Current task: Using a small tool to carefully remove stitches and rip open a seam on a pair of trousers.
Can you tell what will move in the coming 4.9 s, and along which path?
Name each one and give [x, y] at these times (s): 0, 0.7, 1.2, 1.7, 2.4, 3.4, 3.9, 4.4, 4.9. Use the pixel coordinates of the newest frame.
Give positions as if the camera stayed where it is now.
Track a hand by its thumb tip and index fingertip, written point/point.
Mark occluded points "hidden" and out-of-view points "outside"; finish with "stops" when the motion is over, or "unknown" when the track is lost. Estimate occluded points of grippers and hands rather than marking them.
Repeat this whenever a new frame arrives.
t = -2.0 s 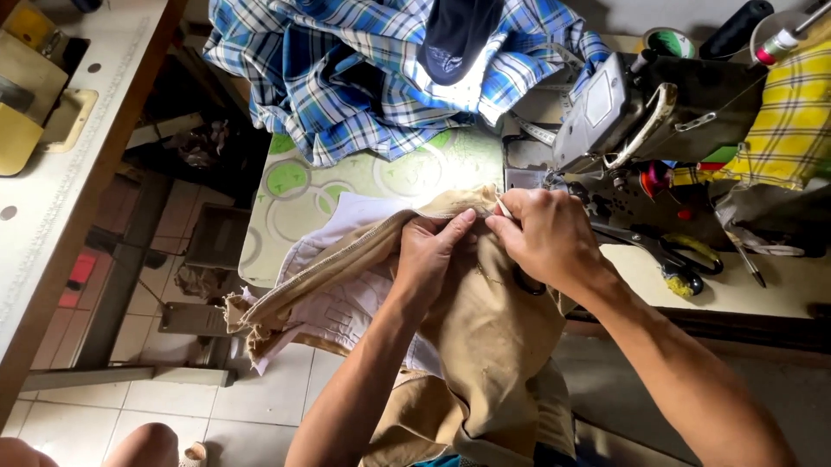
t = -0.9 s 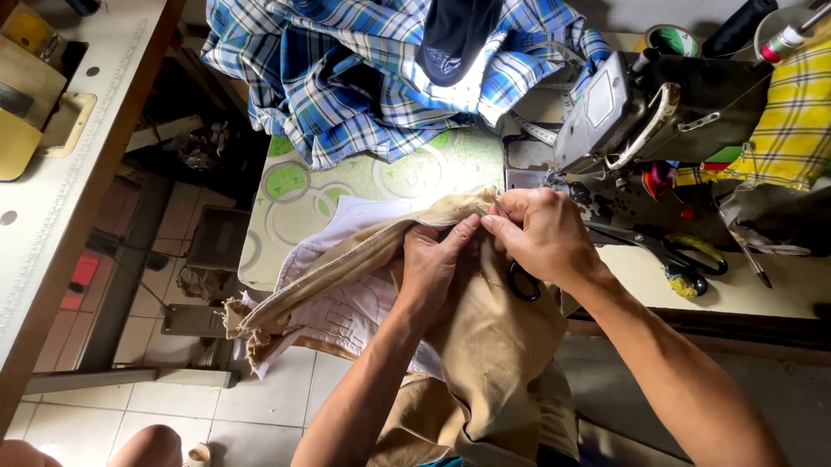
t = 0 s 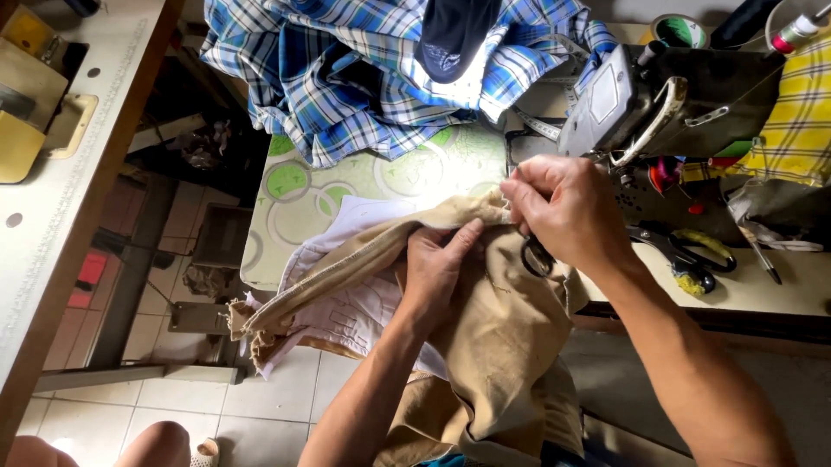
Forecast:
khaki trousers: [473, 311] [475, 313] [473, 310] [473, 311] [473, 312] [462, 304] [462, 304] [462, 304] [480, 332]
small black-handled scissors: [532, 246] [539, 280] [525, 273] [544, 241] [545, 284] [612, 256] stops
left hand: [490, 213]/[484, 221] [483, 215]/[482, 225] [483, 211]/[483, 217] [470, 223]/[470, 228] [463, 219]/[467, 232] unknown
right hand: [503, 187]/[506, 212] [498, 226]/[502, 233] [496, 219]/[496, 232] [535, 174]/[532, 188] [488, 218]/[491, 230] unknown

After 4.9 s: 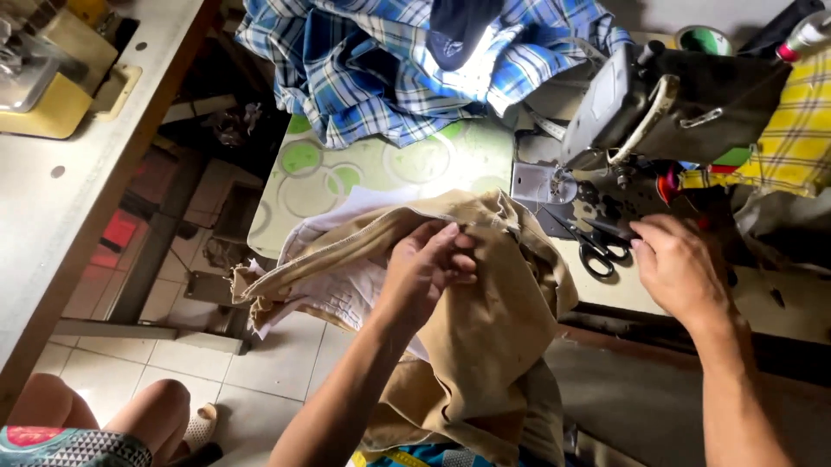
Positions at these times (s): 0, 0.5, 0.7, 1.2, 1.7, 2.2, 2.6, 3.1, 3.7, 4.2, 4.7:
khaki trousers: [461, 309] [461, 300] [462, 303] [456, 304] [460, 298] [467, 298] [431, 261] [440, 263] stops
small black-handled scissors: [591, 245] [591, 245] [591, 245] [583, 235] [578, 227] [573, 220] [576, 266] [482, 203] [468, 188] [467, 192] [468, 184]
left hand: [452, 223]/[456, 226] [461, 211]/[466, 224] [463, 213]/[473, 223] [471, 212]/[466, 224] [473, 207]/[473, 216] [470, 188]/[468, 207] [397, 119]/[409, 135] [427, 138]/[434, 145] [422, 138]/[430, 137] [427, 135]/[436, 134] [427, 145]/[435, 150]
right hand: [635, 237]/[629, 221] [630, 237]/[629, 221] [547, 236]/[547, 222] [471, 204]/[484, 209] [502, 223]/[505, 233] [571, 228]/[577, 219] [567, 227]/[562, 207] [457, 154]/[461, 163] [442, 153]/[446, 147] [442, 149]/[442, 152] [450, 127]/[448, 144]

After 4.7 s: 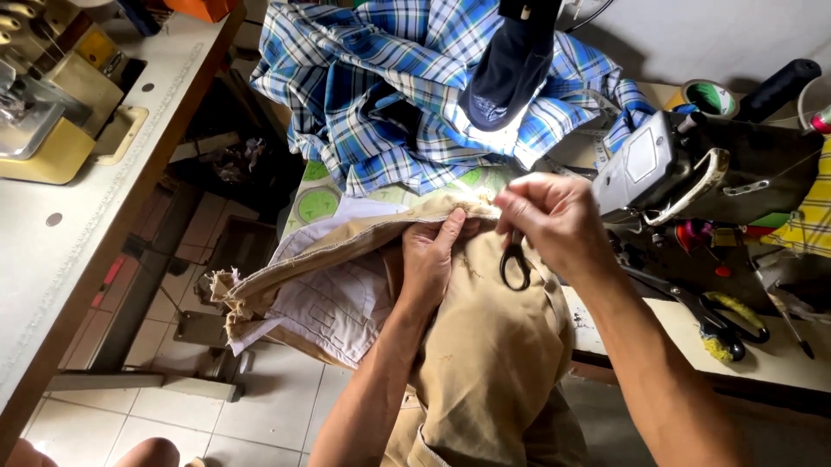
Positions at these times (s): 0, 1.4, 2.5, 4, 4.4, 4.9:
small black-handled scissors: [513, 249] [518, 272] [512, 267] [518, 260] [515, 269] [514, 265]
right hand: [499, 196]/[496, 212] [488, 229]/[482, 229] [484, 224]/[473, 223] [493, 213]/[482, 222] [484, 227]/[475, 233] [486, 216]/[476, 225]

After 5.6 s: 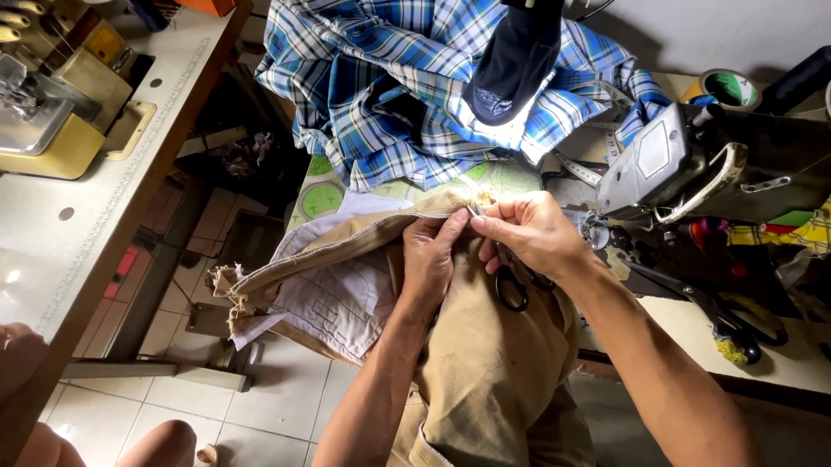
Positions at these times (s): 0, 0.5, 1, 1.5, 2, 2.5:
khaki trousers: [478, 322] [473, 326] [474, 335] stops
small black-handled scissors: [509, 267] [527, 277] [512, 226] [546, 287] [528, 294] [526, 295]
left hand: [467, 207]/[467, 205] [464, 209]/[465, 212] [454, 222]/[467, 198] [480, 209]/[479, 222] [483, 222]/[487, 224] [480, 222]/[486, 221]
right hand: [471, 223]/[474, 237] [496, 201]/[496, 238] [490, 217]/[493, 207] [502, 215]/[514, 203] [496, 239]/[489, 234] [493, 237]/[486, 230]

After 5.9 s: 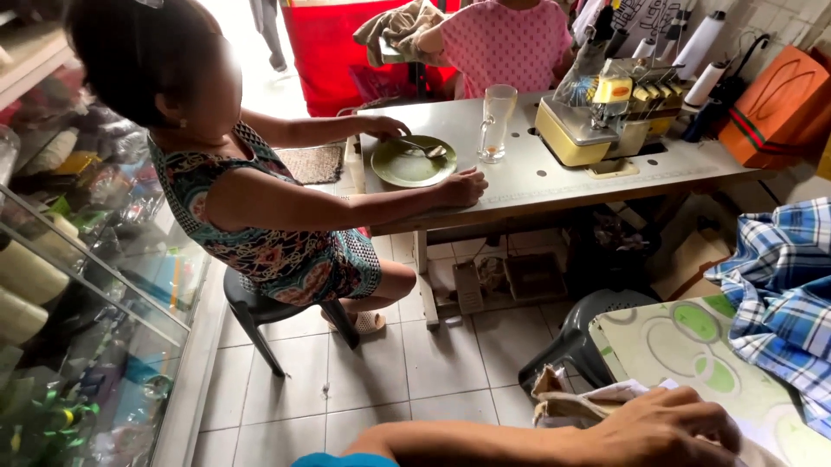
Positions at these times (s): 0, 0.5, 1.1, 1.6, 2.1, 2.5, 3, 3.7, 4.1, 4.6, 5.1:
khaki trousers: [578, 409] [616, 410] outside outside outside outside outside outside outside outside outside
left hand: outside outside [783, 390]/[820, 406] outside outside outside outside outside outside outside outside

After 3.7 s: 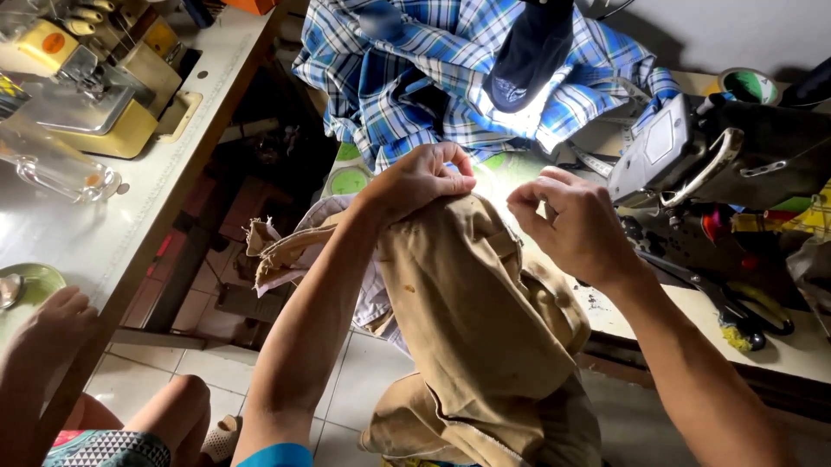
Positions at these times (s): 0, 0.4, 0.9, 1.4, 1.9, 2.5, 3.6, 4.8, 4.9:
khaki trousers: [465, 305] [468, 309] [469, 311] [477, 319] [489, 314] [480, 307] stops
small black-handled scissors: hidden hidden [557, 285] hidden hidden [521, 257] [530, 271] [503, 223] [500, 225]
left hand: [475, 189]/[472, 180] [477, 190]/[475, 177] [461, 208]/[480, 182] [482, 204]/[483, 226] [484, 211]/[491, 225] [475, 208]/[483, 215] [476, 215]/[486, 233] stops
right hand: [513, 202]/[517, 205] [483, 215]/[487, 211] [491, 234]/[490, 221] [508, 227]/[514, 220] [547, 216]/[535, 224] [490, 219]/[489, 228] [488, 217]/[493, 217] [498, 228]/[503, 224] [498, 228]/[500, 223]

